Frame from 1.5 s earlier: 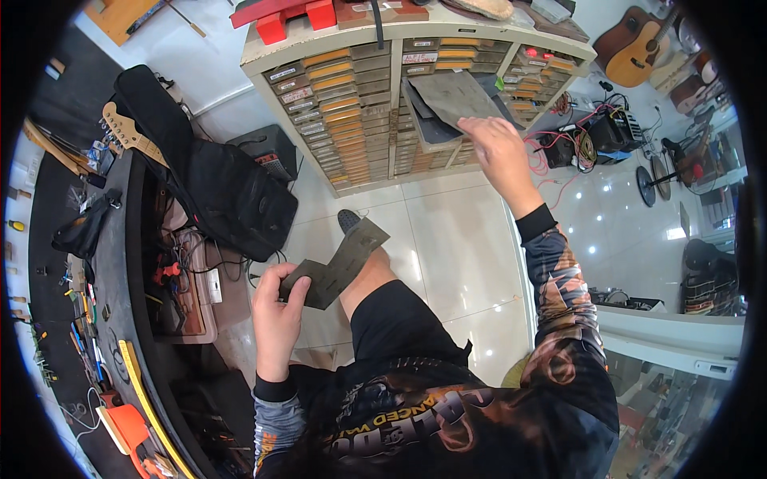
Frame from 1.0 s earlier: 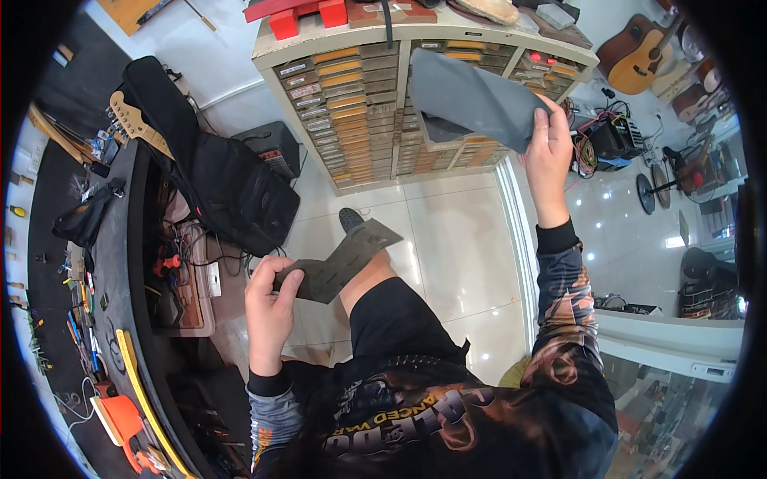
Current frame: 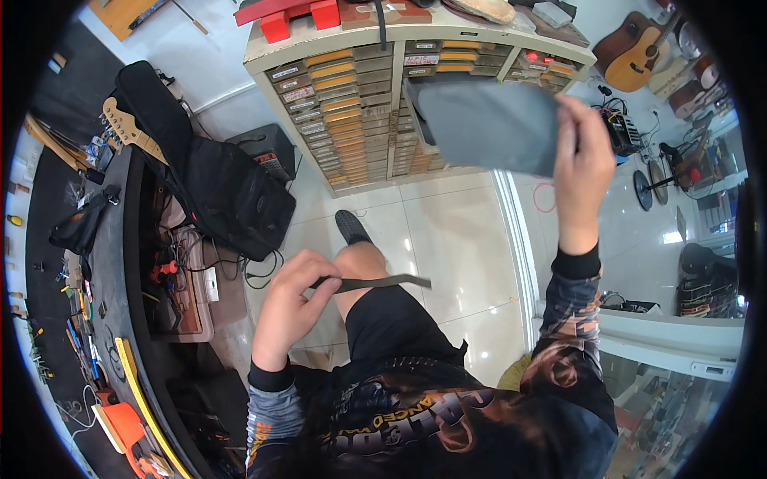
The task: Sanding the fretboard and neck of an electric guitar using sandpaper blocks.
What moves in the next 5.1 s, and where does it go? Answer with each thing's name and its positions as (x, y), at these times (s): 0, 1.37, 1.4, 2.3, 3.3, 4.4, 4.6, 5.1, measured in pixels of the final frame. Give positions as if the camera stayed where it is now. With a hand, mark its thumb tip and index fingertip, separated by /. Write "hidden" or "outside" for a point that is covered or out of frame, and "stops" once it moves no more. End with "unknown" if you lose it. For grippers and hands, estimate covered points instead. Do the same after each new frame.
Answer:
L-shaped dark grey sandpaper: (372, 283) (365, 267) (367, 266) (369, 270) (384, 294) (458, 174) (452, 136) (432, 156)
grey rectangular sandpaper sheet: (491, 126) (455, 102) (455, 102) (443, 98) (444, 101) (443, 88) (427, 83) hidden
shallow drawer of grey sandpaper: (427, 125) (427, 125) (427, 125) (427, 125) (427, 125) (442, 100) (434, 94) (424, 89)
left hand: (334, 284)/(333, 278) (325, 282)/(323, 273) (326, 282)/(324, 274) (332, 287)/(332, 280) (354, 305)/(353, 301) (439, 156)/(435, 147) (429, 131)/(426, 121) (408, 148)/(403, 144)
right hand: (558, 113)/(557, 99) (482, 129)/(454, 108) (481, 131)/(453, 110) (470, 129)/(448, 108) (473, 137)/(469, 128) (451, 134)/(448, 90) (439, 114)/(447, 81) (478, 134)/(477, 126)

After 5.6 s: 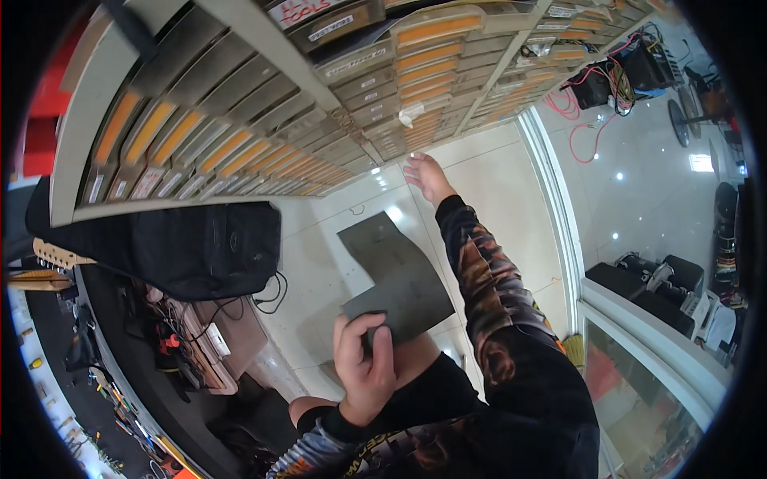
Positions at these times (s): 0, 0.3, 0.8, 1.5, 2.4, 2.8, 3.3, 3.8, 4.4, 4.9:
L-shaped dark grey sandpaper: (398, 283) (397, 263) (420, 273) (450, 302) (415, 270) (415, 268) (398, 272) (396, 269) (397, 271) (400, 275)
clear drawer of yellow sandpaper: (413, 156) (419, 151) (441, 178) stops
left hand: (390, 332)/(386, 318) (391, 326)/(386, 308) (399, 329)/(397, 321) (410, 337)/(412, 339) (399, 332)/(393, 325) (400, 330)/(390, 321) (389, 330)/(364, 318) (389, 330)/(361, 318) (389, 330)/(361, 318) (386, 325)/(369, 307)
right hand: (411, 160)/(410, 155) (426, 148)/(424, 143) (450, 220)/(452, 210) (411, 210)/(425, 192) (436, 209)/(426, 188) (427, 207)/(414, 191) (432, 203)/(425, 190) (427, 211)/(416, 196) (432, 208)/(423, 198) (446, 179)/(437, 168)

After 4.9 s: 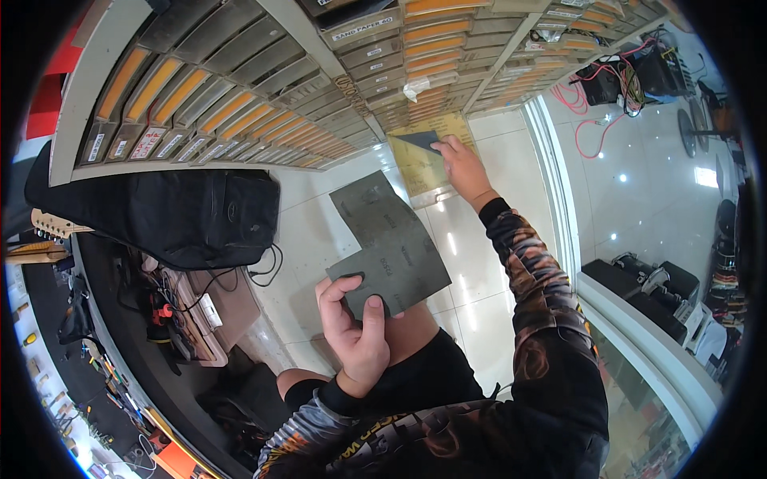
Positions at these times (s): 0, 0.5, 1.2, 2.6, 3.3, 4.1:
right hand: (443, 158)/(435, 147) (438, 166)/(433, 163) (443, 170)/(442, 165) (425, 193)/(428, 177) (428, 185)/(416, 173) (428, 191)/(419, 180)

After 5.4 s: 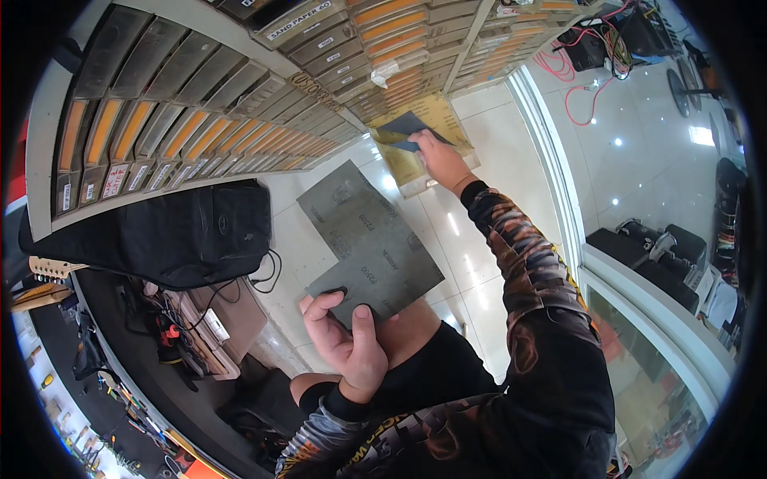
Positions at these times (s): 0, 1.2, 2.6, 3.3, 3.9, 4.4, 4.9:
L-shaped dark grey sandpaper: (373, 245) (372, 250) (365, 251) (343, 257) (324, 257) (303, 238) hidden
yellow Hippo 1200 sandpaper: hidden (413, 164) (432, 172) (422, 172) (408, 197) (364, 258) (331, 265)
yellow sandpaper sheet with bird logos: (417, 127) (425, 119) (425, 121) (425, 126) (416, 153) (416, 153) (425, 143)
left hand: (362, 307)/(336, 294) (360, 309)/(339, 297) (362, 309)/(339, 293) (343, 312)/(317, 299) (336, 310)/(322, 299) (354, 296)/(347, 277) (327, 300)/(325, 284)
right hand: (419, 156)/(412, 140) (437, 168)/(434, 161) (430, 142)/(430, 130) (416, 143)/(437, 137) (446, 196)/(433, 179) (430, 266)/(414, 234) (450, 172)/(447, 177)

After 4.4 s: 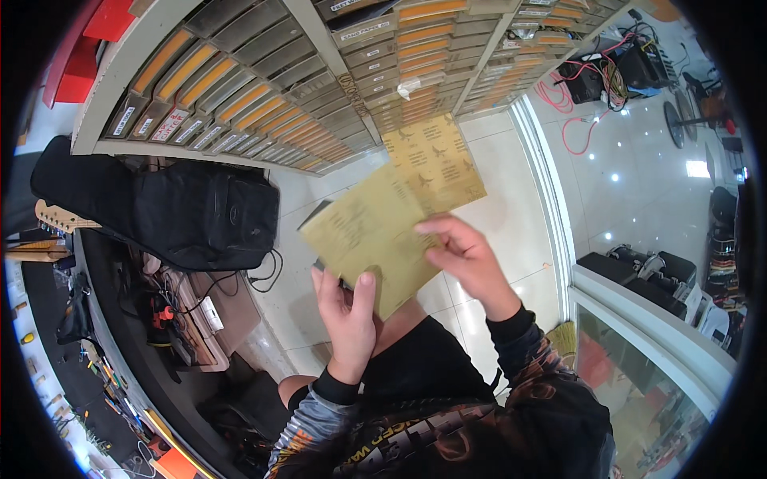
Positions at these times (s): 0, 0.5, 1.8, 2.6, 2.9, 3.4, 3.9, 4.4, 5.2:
L-shaped dark grey sandpaper: (319, 216) hidden (215, 385) (203, 453) (201, 470) (205, 476) outside outside outside
yellow Hippo 1200 sandpaper: (372, 239) (341, 245) (260, 398) outside outside outside outside outside outside
left hand: (360, 273)/(355, 256) (334, 277)/(333, 262) (277, 421)/(269, 406) outside outside outside outside outside outside
right hand: (430, 253)/(417, 221) (447, 186)/(444, 191) (324, 229)/(320, 224) (365, 345)/(366, 341) (321, 363)/(322, 359) (244, 418)/(240, 414) outside outside outside

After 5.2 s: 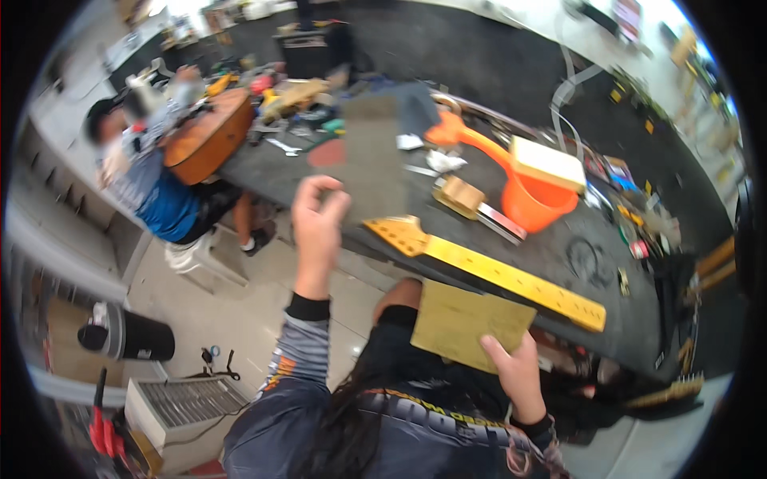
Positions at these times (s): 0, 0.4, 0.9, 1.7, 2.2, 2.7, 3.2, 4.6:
yellow Hippo 1200 sandpaper: (471, 326) (471, 318) (489, 293) (487, 312) (487, 312) (491, 298) (502, 297) (489, 279)
scissors: (269, 130) (269, 130) (269, 130) (269, 130) (269, 130) hidden hidden (297, 171)
left hand: (345, 198)/(338, 189) (353, 170)/(344, 155) (464, 284)/(458, 239) (477, 302)/(470, 256) (459, 298)/(449, 253) (454, 295)/(445, 250) (465, 301)/(467, 265) (283, 191)/(291, 178)
right hand: (485, 339)/(489, 321) (484, 333)/(486, 314) (502, 307)/(499, 292) (519, 315)/(509, 306) (523, 311)/(514, 303) (512, 312)/(509, 295) (515, 319)/(516, 304) (510, 293)/(507, 280)

